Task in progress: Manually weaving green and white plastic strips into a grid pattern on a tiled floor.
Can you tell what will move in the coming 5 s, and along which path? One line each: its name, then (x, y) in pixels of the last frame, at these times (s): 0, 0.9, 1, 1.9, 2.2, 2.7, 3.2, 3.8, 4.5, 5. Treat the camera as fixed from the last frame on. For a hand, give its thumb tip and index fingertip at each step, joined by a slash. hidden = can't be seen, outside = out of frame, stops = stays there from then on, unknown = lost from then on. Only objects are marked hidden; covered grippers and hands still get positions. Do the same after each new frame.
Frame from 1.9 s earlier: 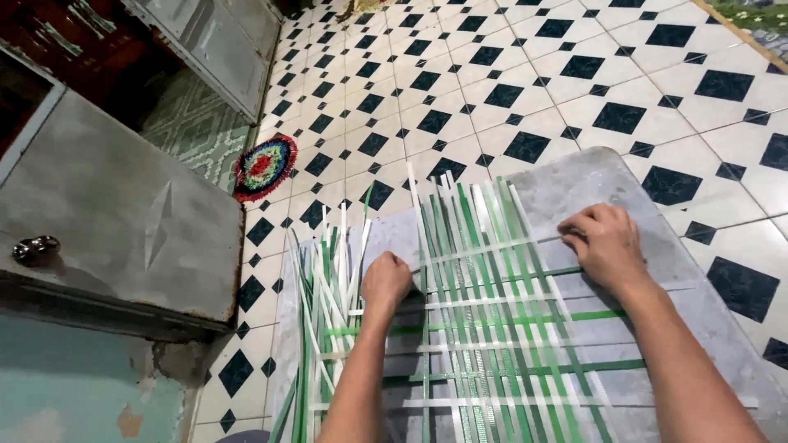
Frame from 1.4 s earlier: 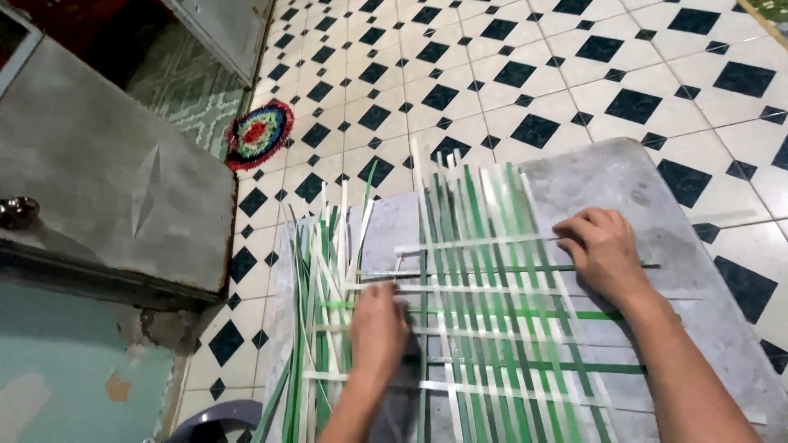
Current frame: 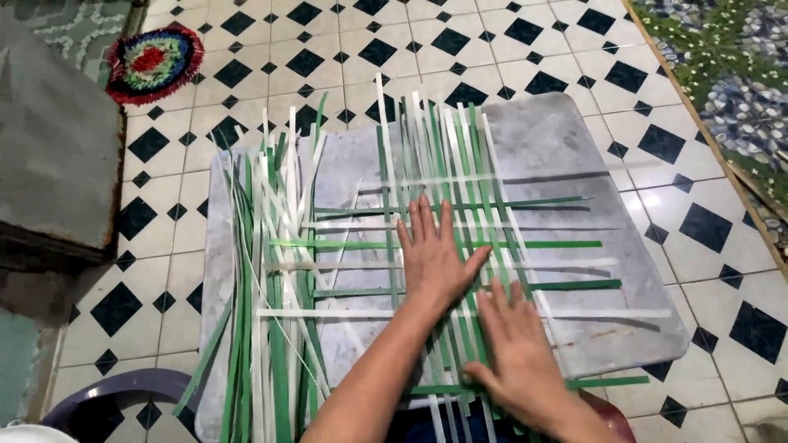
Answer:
translucent white plastic strip: (499, 176) (511, 175) (505, 176) (474, 175) (454, 181) (453, 178) (452, 186) (461, 183) (462, 167) (459, 179)
left hand: (491, 243)/(443, 199) (485, 249)/(446, 209) (488, 249)/(448, 209) (484, 246)/(446, 207) (488, 244)/(448, 205) (378, 207)/(382, 185) (382, 200)/(379, 199) (381, 195)/(383, 203) (456, 208)/(440, 175) (467, 214)/(442, 182)
right hand: (459, 364)/(483, 291) (547, 163)/(543, 158) (539, 165)/(540, 170) (531, 159)/(535, 166) (505, 169)/(505, 176) (510, 174)/(509, 168) (505, 180)/(509, 181) (510, 190)/(519, 198) (476, 189)/(477, 150) (466, 202)/(471, 169)

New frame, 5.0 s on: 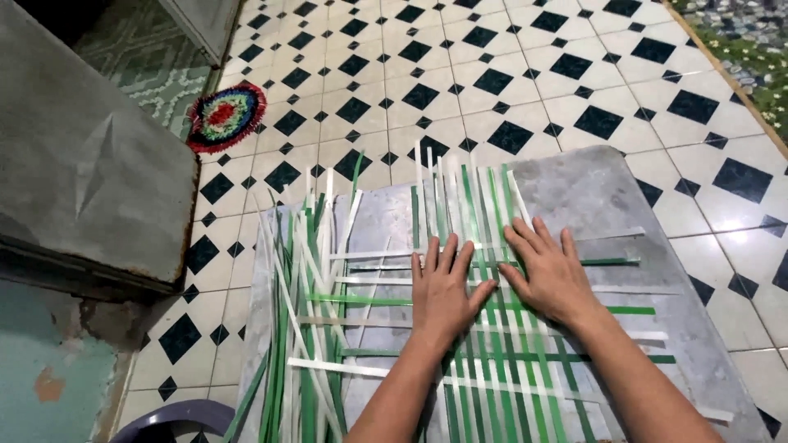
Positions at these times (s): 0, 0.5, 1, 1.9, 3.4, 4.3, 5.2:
left hand: (497, 282)/(471, 245) (496, 281)/(479, 243) (503, 299)/(468, 251) (521, 390)/(489, 312) (513, 393)/(492, 315) (551, 360)/(528, 285) (580, 355)/(560, 279)
right hand: (497, 265)/(503, 229) (498, 266)/(490, 236) (495, 270)/(498, 236) (635, 385)/(635, 370) outside/(578, 438) outside/(596, 418) outside

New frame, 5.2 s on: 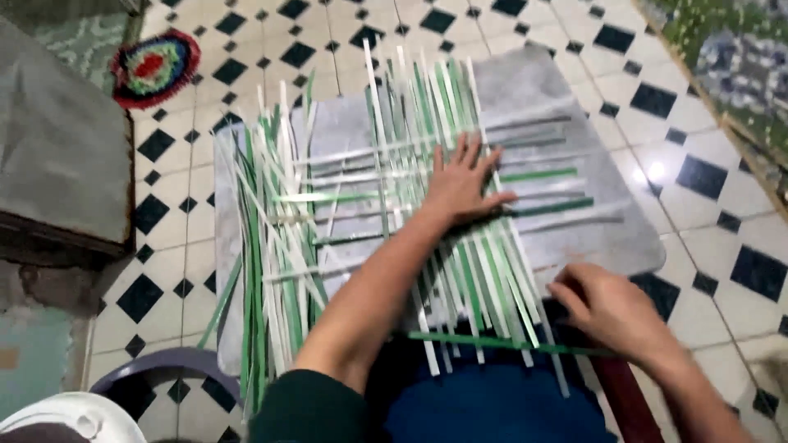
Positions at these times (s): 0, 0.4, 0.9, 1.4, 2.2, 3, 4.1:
long green plastic strip: (523, 346) (524, 382) (611, 257) (566, 91) (526, 98) (534, 100) (535, 103)
dark green plastic strip: (380, 191) (380, 191) (380, 191) (380, 191) (376, 193) (376, 197) (388, 165)
left hand: (519, 196)/(502, 145) (473, 296)/(475, 294) (409, 268)/(412, 265) (359, 96)/(366, 97) (362, 93)/(355, 94) (367, 189)/(352, 139) (399, 231)/(382, 157)
right hand: (550, 287)/(562, 304) (569, 378)/(575, 395) (649, 253)/(631, 262) (522, 101)/(512, 99) (513, 96)/(508, 69) (517, 98)/(512, 76) (517, 100)/(511, 79)

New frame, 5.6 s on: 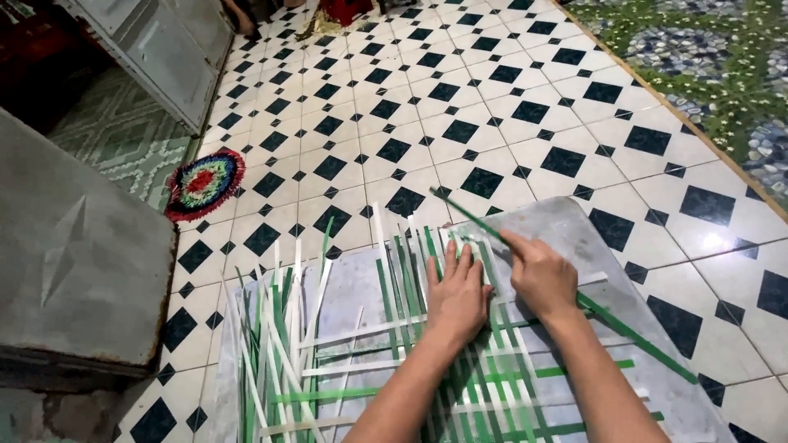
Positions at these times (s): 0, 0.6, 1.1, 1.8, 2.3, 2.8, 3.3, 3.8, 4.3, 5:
long green plastic strip: (560, 287) (563, 298) (567, 297) (567, 304) (563, 305) (540, 277) (552, 296) (556, 299) (565, 303) (572, 304)
left hand: (494, 285)/(480, 262) (496, 283)/(482, 252) (493, 279)/(487, 253) (479, 265)/(455, 236) (480, 266)/(454, 237) (469, 250)/(450, 235) (483, 259)/(466, 243) (484, 266)/(465, 245) (485, 268)/(469, 252) (487, 271)/(473, 245)
right hand: (520, 252)/(502, 236) (515, 261)/(495, 244) (514, 259)/(498, 246) (517, 258)/(500, 249) (515, 258)/(502, 247) (514, 257)/(495, 252) (508, 260)/(507, 260) (506, 258)/(497, 246) (515, 252)/(505, 230) (511, 259)/(500, 239)

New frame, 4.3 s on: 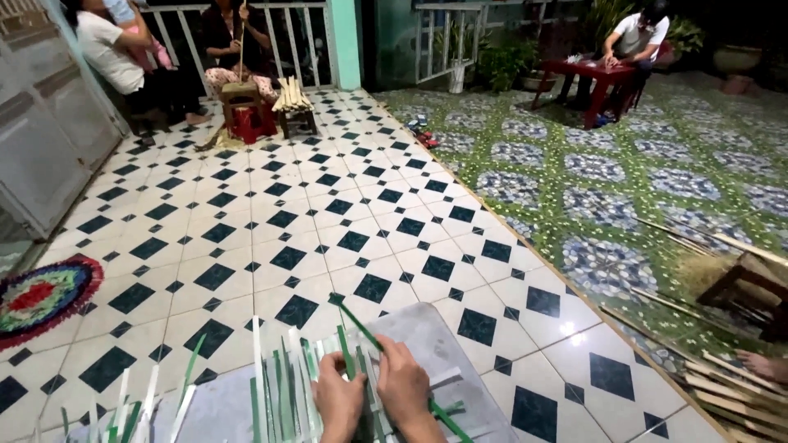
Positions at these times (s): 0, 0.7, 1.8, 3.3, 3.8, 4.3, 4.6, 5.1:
long green plastic strip: (427, 402) (435, 403) (444, 402) (442, 407) (449, 392) stops
left hand: (362, 376)/(347, 361) (362, 379)/(349, 354) (347, 380)/(343, 342) (332, 341)/(325, 328) (314, 352)/(316, 335) (306, 356)/(317, 331) (308, 340)/(320, 324) (313, 338)/(319, 336)
right hand: (384, 357)/(375, 337) (383, 364)/(373, 346) (375, 366)/(372, 361) (378, 367)/(369, 361) (380, 369)/(372, 364) (380, 372)/(373, 369) stops

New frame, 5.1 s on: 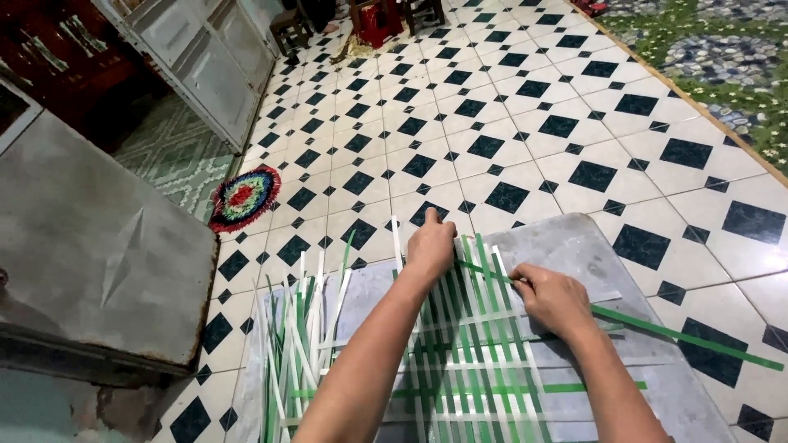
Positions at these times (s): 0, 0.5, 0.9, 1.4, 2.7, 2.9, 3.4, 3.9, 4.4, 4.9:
long green plastic strip: (608, 314) (605, 316) (608, 313) (611, 312) (619, 285) (614, 286) (600, 289) (597, 293) (592, 292) (590, 292)
left hand: (446, 242)/(451, 241) (445, 241)/(446, 244) (433, 242)/(435, 213) (439, 239)/(432, 238) (432, 259)/(455, 236) (432, 254)/(446, 226) (433, 254)/(431, 237) (439, 251)/(436, 250) stops

